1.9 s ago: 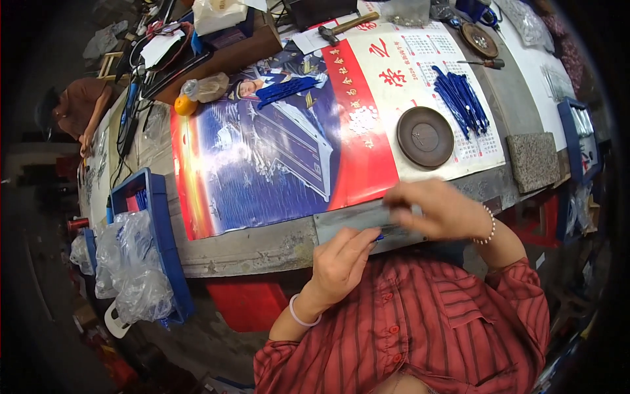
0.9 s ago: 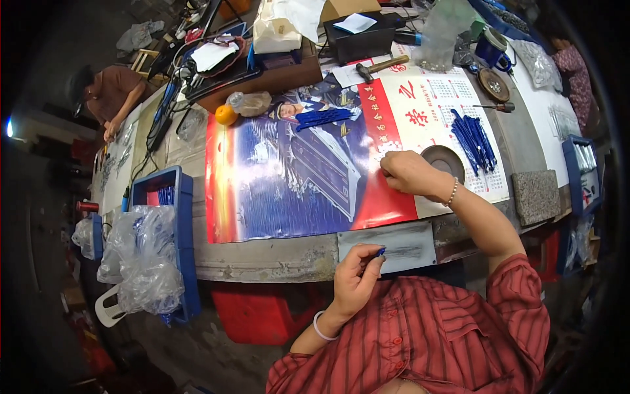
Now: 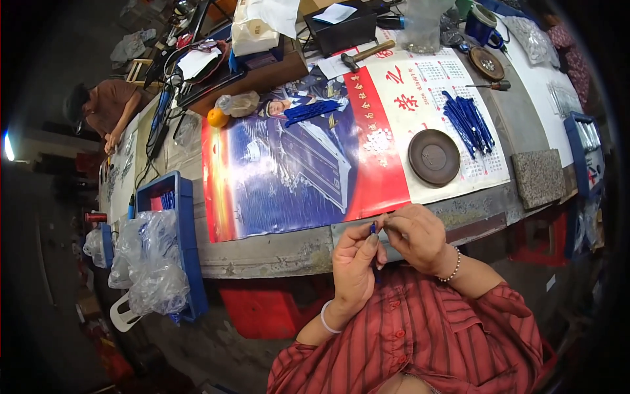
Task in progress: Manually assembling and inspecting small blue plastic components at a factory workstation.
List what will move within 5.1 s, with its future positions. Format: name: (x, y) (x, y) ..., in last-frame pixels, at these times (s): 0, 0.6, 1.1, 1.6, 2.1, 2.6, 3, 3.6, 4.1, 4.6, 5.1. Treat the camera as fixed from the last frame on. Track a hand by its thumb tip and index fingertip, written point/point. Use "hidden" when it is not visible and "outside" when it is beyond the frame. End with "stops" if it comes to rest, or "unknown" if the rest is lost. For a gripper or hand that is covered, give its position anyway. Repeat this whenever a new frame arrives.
blue plastic pen barrel: (374, 231) (385, 235) (395, 241) (406, 247) (398, 244) (382, 248) (346, 228) (354, 226) (384, 242) (398, 245) (394, 248)
small silver metal cap: (382, 227) (390, 238) (396, 248) hidden hidden hidden hidden hidden (395, 250) stops
left hand: (372, 240)/(371, 228) (383, 248)/(381, 228) (393, 257)/(391, 241) (399, 260)/(401, 245) (394, 257)/(393, 247) (376, 255)/(378, 243) (392, 227)/(398, 220) (391, 228)/(402, 221) (381, 254)/(382, 235) (394, 263)/(391, 246) (387, 264)/(383, 256)
right hand: (391, 229)/(390, 220) (390, 243)/(396, 235) (395, 247)/(404, 239) (396, 253)/(403, 246) (409, 224)/(435, 186) (433, 219)/(462, 176) (448, 240)/(456, 226) (424, 258)/(430, 247) (399, 253)/(403, 245) (393, 247)/(404, 244) (390, 254)/(401, 249)

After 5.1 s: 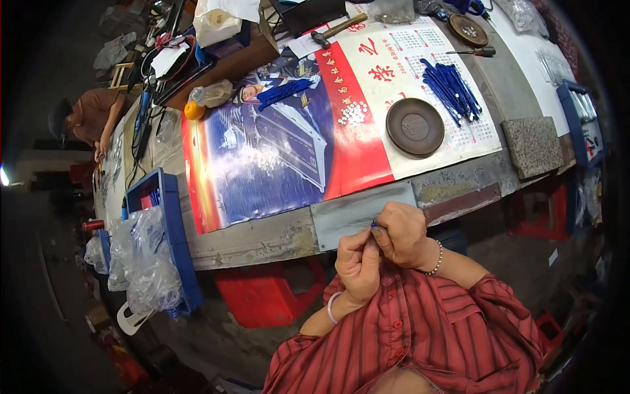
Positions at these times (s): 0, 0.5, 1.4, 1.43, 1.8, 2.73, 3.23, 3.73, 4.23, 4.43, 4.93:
blue plastic pen barrel: (374, 226) (373, 231) (384, 215) (395, 215) (476, 113) hidden hidden hidden hidden hidden hidden
blue plastic pen barrel: hidden hidden hidden hidden hidden (303, 104) (284, 163) (362, 215) (365, 230) (361, 241) (359, 244)
left hand: (370, 244)/(364, 235) (370, 248)/(363, 233) (382, 232)/(372, 209) (386, 233)/(375, 205) (363, 187)/(333, 146) (299, 107)/(294, 102) (281, 169)/(278, 161) (359, 222)/(354, 212) (385, 240)/(387, 232) (380, 250)/(382, 244) (375, 255)/(376, 248)
right hand: (369, 233)/(382, 226) (375, 236)/(381, 226) (391, 221)/(389, 215) (396, 222)/(394, 216) (484, 119)/(486, 119) (482, 163)/(484, 158) (416, 139)/(420, 132) (428, 132)/(432, 128) (414, 217)/(408, 213) (401, 236)/(395, 228) (393, 252)/(390, 242)

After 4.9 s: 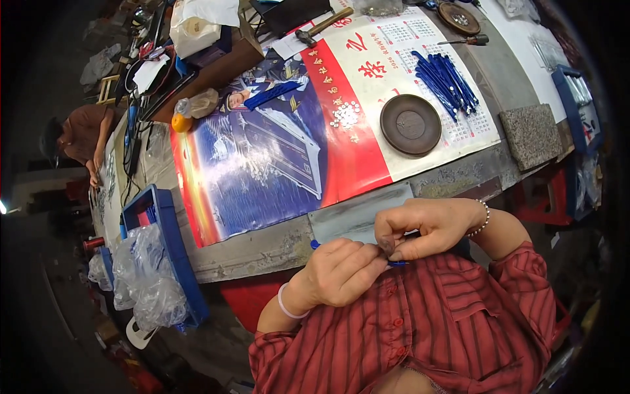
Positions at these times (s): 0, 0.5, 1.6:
blue plastic pen barrel: (360, 254) (354, 243) (326, 210)
left hand: (378, 263)/(378, 257) (368, 248)/(370, 234) (323, 220)/(319, 209)
right hand: (396, 261)/(392, 251) (387, 253)/(383, 246) (348, 176)/(346, 167)

